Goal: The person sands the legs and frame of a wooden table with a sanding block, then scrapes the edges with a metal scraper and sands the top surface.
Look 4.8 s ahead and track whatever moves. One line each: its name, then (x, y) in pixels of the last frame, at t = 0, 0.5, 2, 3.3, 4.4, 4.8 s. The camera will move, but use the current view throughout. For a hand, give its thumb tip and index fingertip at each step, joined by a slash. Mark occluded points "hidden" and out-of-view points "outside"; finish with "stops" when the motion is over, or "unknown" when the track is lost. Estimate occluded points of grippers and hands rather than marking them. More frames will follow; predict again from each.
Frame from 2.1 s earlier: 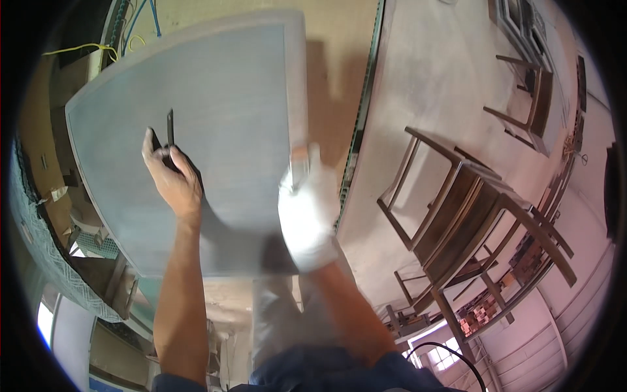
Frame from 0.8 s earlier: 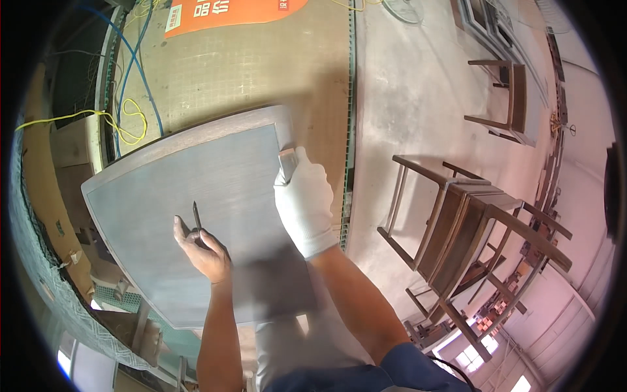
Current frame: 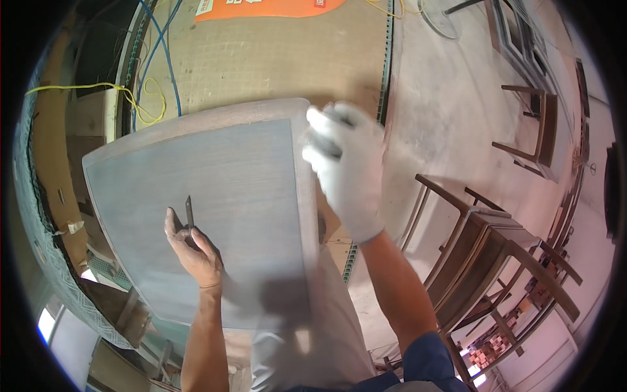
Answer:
sanding block with orange edge: (331, 132) (324, 129) (314, 173) (329, 313) (324, 289) (326, 294)
thin metal scraper blade: (189, 216) (192, 216) (186, 207) (181, 176) (192, 202) (191, 196)
left hand: (189, 229)/(172, 214) (192, 230)/(171, 214) (189, 222)/(172, 208) (187, 188)/(175, 180) (196, 216)/(180, 202) (195, 210)/(178, 196)
right hand: (314, 146)/(318, 120) (309, 128)/(317, 122) (297, 179)/(313, 151) (318, 314)/(326, 309) (315, 288)/(325, 279) (313, 290)/(320, 283)

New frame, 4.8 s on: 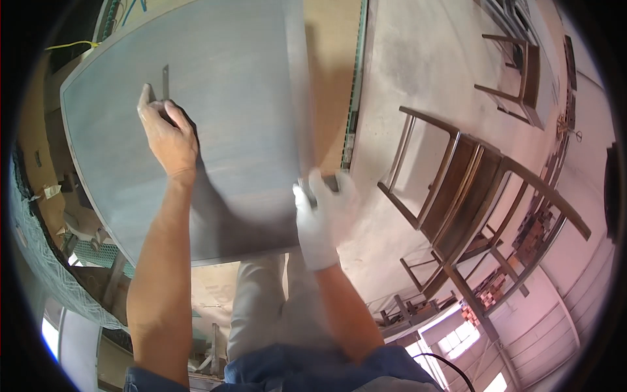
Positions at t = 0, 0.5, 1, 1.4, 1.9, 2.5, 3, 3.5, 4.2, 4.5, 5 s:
sanding block with orange edge: (321, 188) (307, 66) outside (304, 26) (195, 3) (129, 40) (81, 134) (74, 139) (160, 282) (137, 272) (169, 294)
thin metal scraper blade: (166, 87) (164, 93) (167, 96) (160, 107) (170, 110) (171, 110) (55, 253) (30, 227) (25, 216) (24, 212) (33, 222)
left hand: (169, 102)/(152, 90) (166, 110)/(146, 92) (167, 115)/(152, 96) (160, 125)/(145, 106) (172, 127)/(156, 113) (194, 122)/(180, 103) (61, 253)/(61, 250) (33, 236)/(34, 235) unknown
right hand: (306, 186)/(313, 174) (301, 63)/(312, 62) (293, 5)/outside (288, 30)/(300, 23) (194, 17)/(183, 2) (129, 47)/(128, 36) (83, 148)/(86, 142) (77, 152)/(78, 147) (159, 289)/(150, 277) (135, 265)/(124, 257) (164, 291)/(171, 286)

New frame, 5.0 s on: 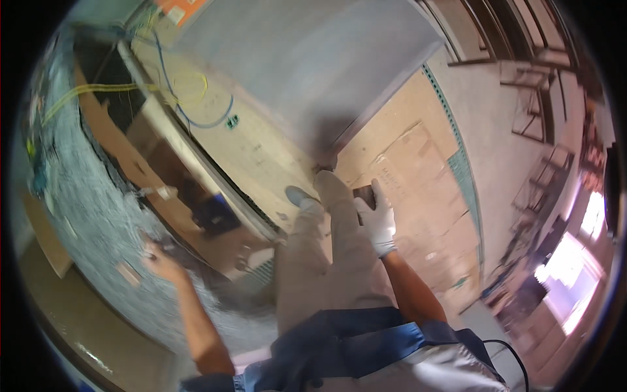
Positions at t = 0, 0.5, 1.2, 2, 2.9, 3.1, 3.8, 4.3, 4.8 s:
sanding block with orange edge: (364, 199) (318, 181) (409, 154) (400, 146) (399, 139) (409, 150) (401, 132) (408, 126) (387, 160)
thin metal scraper blade: (145, 240) (257, 115) (362, 115) (446, 87) (445, 87) (445, 91) (444, 88) (442, 87) (444, 82)
left hand: (151, 243)/(154, 245) (252, 125)/(251, 127) (358, 109)/(355, 109) (446, 83)/(441, 75) (442, 85)/(439, 79) (443, 86)/(439, 79) (443, 83)/(440, 76) stops
right hand: (358, 196)/(362, 188) (336, 177)/(324, 169) (403, 147)/(415, 148) (388, 135)/(411, 141) (390, 132)/(410, 138) (396, 135)/(416, 143) (387, 125)/(411, 127) (393, 119)/(416, 121) (381, 139)/(397, 151)

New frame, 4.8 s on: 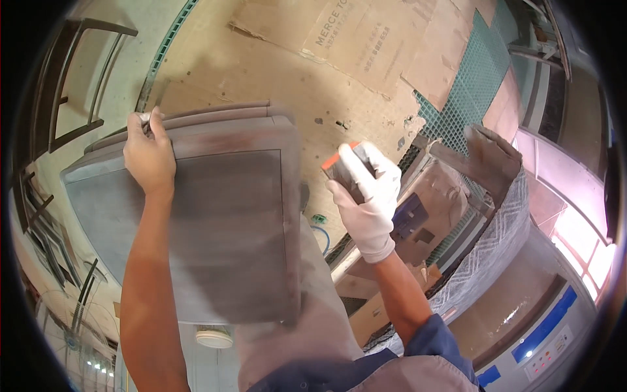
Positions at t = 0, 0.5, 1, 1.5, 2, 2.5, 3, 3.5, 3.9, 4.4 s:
sanding block with orange edge: (349, 171) (236, 134) (240, 132) (308, 216) (315, 161) (308, 236) (252, 202) (267, 167) (197, 223) (168, 258)
thin metal scraper blade: (157, 103) (171, 87) (175, 91) (173, 88) (170, 87) (169, 89) (155, 86) (87, 235) (89, 230) (97, 248)
left hand: (158, 109)/(153, 121) (166, 102)/(161, 108) (165, 104)/(160, 110) (169, 104)/(163, 112) (165, 104)/(160, 110) (170, 99)/(164, 106) (145, 105)/(143, 105) (87, 244)/(93, 238) (92, 241)/(97, 239) (109, 254)/(111, 253)
right hand: (319, 187)/(328, 157) (231, 151)/(234, 120) (239, 154)/(236, 125) (294, 207)/(305, 182) (295, 177)/(308, 151) (295, 228)/(308, 205) (238, 211)/(262, 188) (227, 182)/(268, 157) (206, 226)/(223, 204) (179, 265)/(176, 259)

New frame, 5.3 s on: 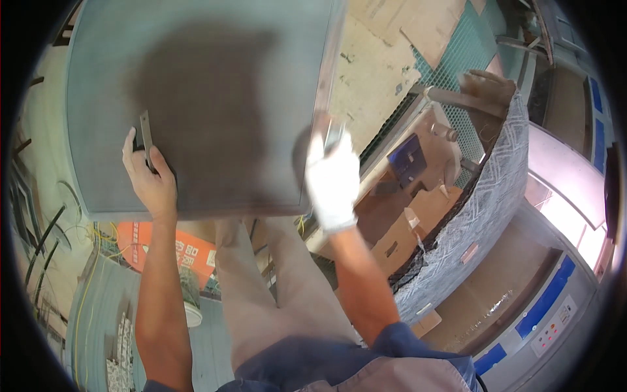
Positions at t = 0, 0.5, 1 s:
sanding block with orange edge: (330, 137) (328, 133) (324, 111)
right hand: (312, 139)/(332, 128) (314, 126)/(329, 117) (319, 100)/(328, 98)

